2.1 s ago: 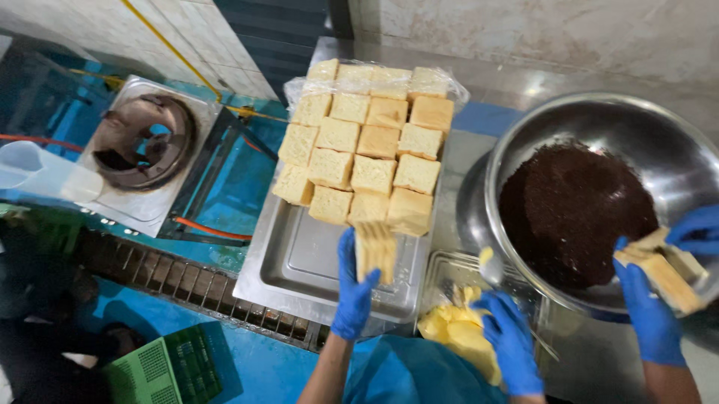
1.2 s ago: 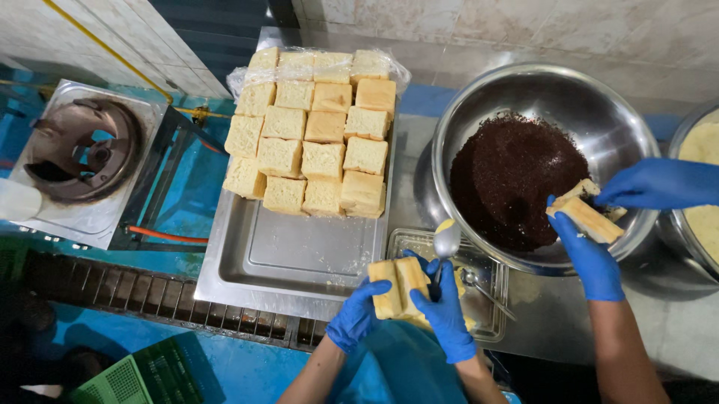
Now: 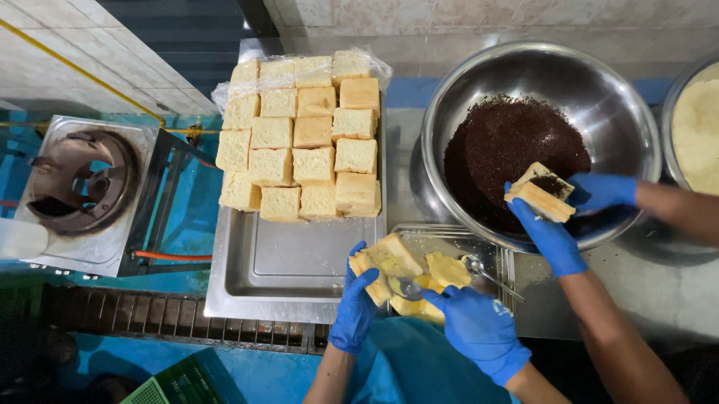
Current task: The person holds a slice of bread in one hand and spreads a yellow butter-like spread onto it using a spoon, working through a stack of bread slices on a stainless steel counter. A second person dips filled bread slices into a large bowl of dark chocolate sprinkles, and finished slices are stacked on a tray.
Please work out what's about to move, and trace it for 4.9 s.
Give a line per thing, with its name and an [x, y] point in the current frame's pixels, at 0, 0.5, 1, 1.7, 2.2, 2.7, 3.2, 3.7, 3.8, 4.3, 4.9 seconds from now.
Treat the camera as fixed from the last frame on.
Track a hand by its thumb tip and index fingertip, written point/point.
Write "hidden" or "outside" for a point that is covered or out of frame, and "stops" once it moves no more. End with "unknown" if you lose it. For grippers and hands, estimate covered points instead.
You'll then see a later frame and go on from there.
metal spoon: [412, 291] [425, 282] [428, 273] [440, 278] [432, 283] [434, 301] [472, 263] [454, 277] [450, 277] [409, 297] [409, 276]
thick split bread slice: [385, 267] [396, 276] [398, 276] [394, 277] [403, 284] [405, 277] [372, 264] [373, 263] [377, 264] [389, 262] [400, 272]
left hand: [375, 273]/[364, 242] [385, 280]/[382, 246] [388, 280]/[386, 246] [382, 278]/[385, 250] [390, 285]/[392, 253] [390, 276]/[392, 246] [353, 270]/[345, 239] [351, 265]/[351, 240] [355, 267]/[354, 241] [354, 260]/[367, 239] [368, 262]/[382, 244]
right hand: [449, 306]/[424, 285] [461, 298]/[431, 283] [460, 293]/[435, 283] [476, 304]/[453, 277] [468, 312]/[443, 289] [466, 321]/[443, 299] [486, 274]/[472, 264] [477, 282]/[463, 278] [474, 287]/[460, 280] [445, 312]/[421, 296] [449, 301]/[421, 283]

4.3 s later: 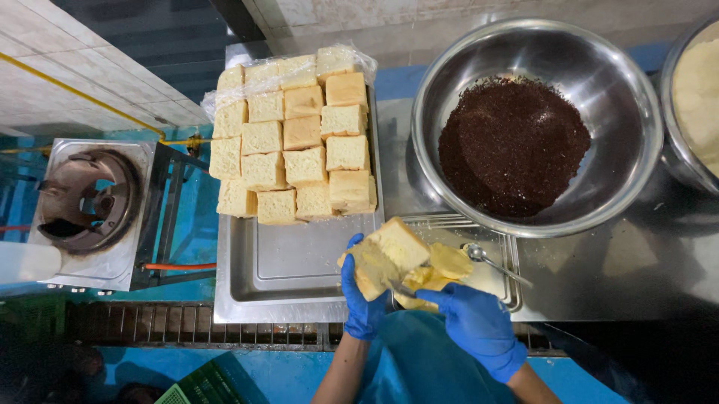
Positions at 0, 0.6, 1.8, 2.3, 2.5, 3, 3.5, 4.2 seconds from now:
metal spoon: [406, 291] [404, 269] [414, 284] [404, 270] [416, 292] [423, 294] [452, 261] hidden
thick split bread slice: [384, 257] [396, 268] [394, 260] [402, 262] [403, 266] [409, 251] [484, 252] [595, 227]
left hand: [349, 259]/[361, 236] [362, 259]/[376, 240] [352, 260]/[366, 235] [357, 257]/[372, 236] [359, 258]/[374, 238] [359, 248]/[378, 225] [408, 238]/[431, 218] [493, 201]/[515, 191]
right hand: [442, 303]/[417, 289] [446, 292]/[417, 276] [448, 300]/[420, 288] [449, 299]/[418, 278] [453, 306]/[423, 287] [465, 307]/[433, 290] [491, 296]/[461, 272] [521, 262]/[519, 227]

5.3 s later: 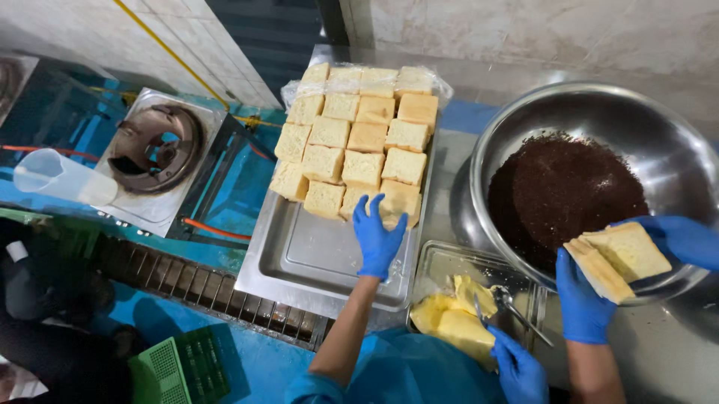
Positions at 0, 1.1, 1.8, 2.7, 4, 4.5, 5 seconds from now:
metal spoon: [481, 314] [454, 258] [453, 273] [477, 288] [441, 279] [404, 279] [411, 278]
thick split bread slice with golden crust: [399, 202] [426, 274] [415, 280] [379, 275] [388, 268] [400, 259] [401, 265]
left hand: [410, 217]/[387, 196] [425, 298]/[401, 245] [413, 292]/[386, 243] [361, 276]/[371, 252] [357, 258]/[371, 242] [359, 250]/[380, 232] [366, 258]/[381, 240]
right hand: [618, 262]/[599, 236] [603, 244]/[588, 221] [615, 237]/[599, 216] [577, 242]/[563, 223] [461, 310]/[450, 291] [437, 316]/[413, 286] [445, 316]/[419, 289]

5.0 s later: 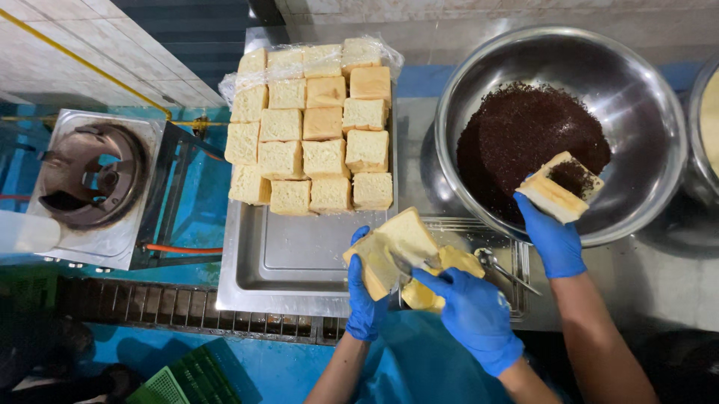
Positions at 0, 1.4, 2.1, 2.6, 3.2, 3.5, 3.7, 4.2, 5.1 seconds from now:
metal spoon: [406, 266] [434, 267] [432, 268] [493, 252] [472, 271] [463, 279] [487, 270] [461, 271] [452, 269]
thick split bread slice with golden crust: [391, 250] [404, 259] [411, 263] [407, 262] [393, 254] [399, 252] [406, 248] [449, 253] [444, 254]
left hand: [355, 256]/[366, 232] [372, 265]/[385, 242] [372, 263]/[393, 243] [351, 264]/[381, 234] [341, 256]/[365, 231] [348, 254]/[372, 228] [356, 251]/[381, 225] [398, 240]/[426, 224] [401, 241]/[422, 230]
right hand: [447, 298]/[415, 276] [422, 268]/[420, 253] [425, 267]/[427, 251] [506, 277]/[499, 267] [492, 279]/[482, 271] [494, 287]/[476, 280] [508, 300]/[494, 283] [501, 307]/[467, 275] [489, 299]/[466, 270]

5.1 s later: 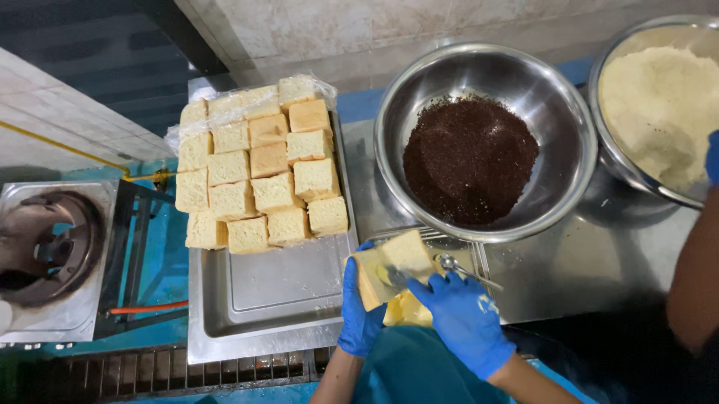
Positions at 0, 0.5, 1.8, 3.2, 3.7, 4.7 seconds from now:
metal spoon: [402, 279] [422, 265] [429, 285] [504, 316] [514, 298] [425, 275]
thick split bread slice with golden crust: [392, 267] [384, 269] [388, 275] [491, 251] [497, 192] [497, 192]
left hand: [352, 262]/[372, 247] [345, 263]/[365, 249] [348, 269]/[383, 252] [455, 231]/[485, 226] [471, 222]/[483, 215] [262, 248]/[230, 230]
right hand: [439, 302]/[415, 279] [458, 299]/[431, 271] [455, 301]/[454, 300] [523, 281]/[513, 263] [496, 246]/[491, 230] [439, 304]/[439, 294]

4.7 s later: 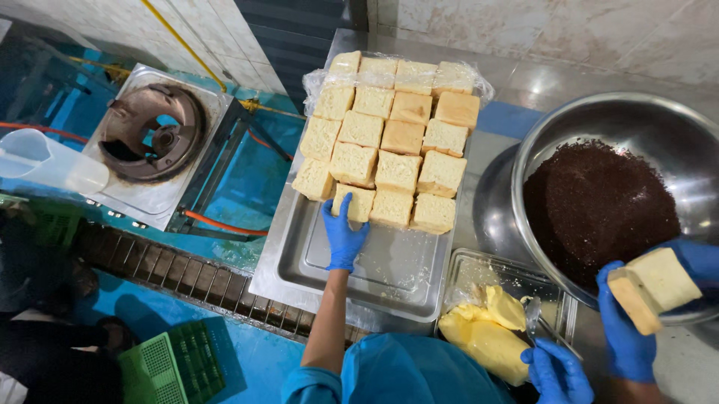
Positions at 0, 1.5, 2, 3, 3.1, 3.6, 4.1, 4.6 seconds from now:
metal spoon: [531, 322] [511, 278] [518, 275] [561, 265] [556, 264] [544, 293] [548, 319] [538, 311]
thick split bread slice: [353, 203] [468, 297] [477, 302] [425, 277] [428, 279] [433, 291] [453, 306] [458, 301]
left hand: [368, 222]/[349, 194] [440, 301]/[442, 266] [465, 304]/[468, 275] [414, 278]/[418, 259] [419, 280]/[422, 258] [420, 292]/[428, 271] [441, 304]/[443, 278] [446, 301]/[448, 274]
right hand: [538, 358]/[540, 348] [474, 307]/[489, 300] [630, 277]/[614, 261] [592, 274]/[601, 259] [592, 272]/[601, 258] [595, 284]/[596, 272] [659, 272]/[641, 249] [658, 265]/[643, 243]

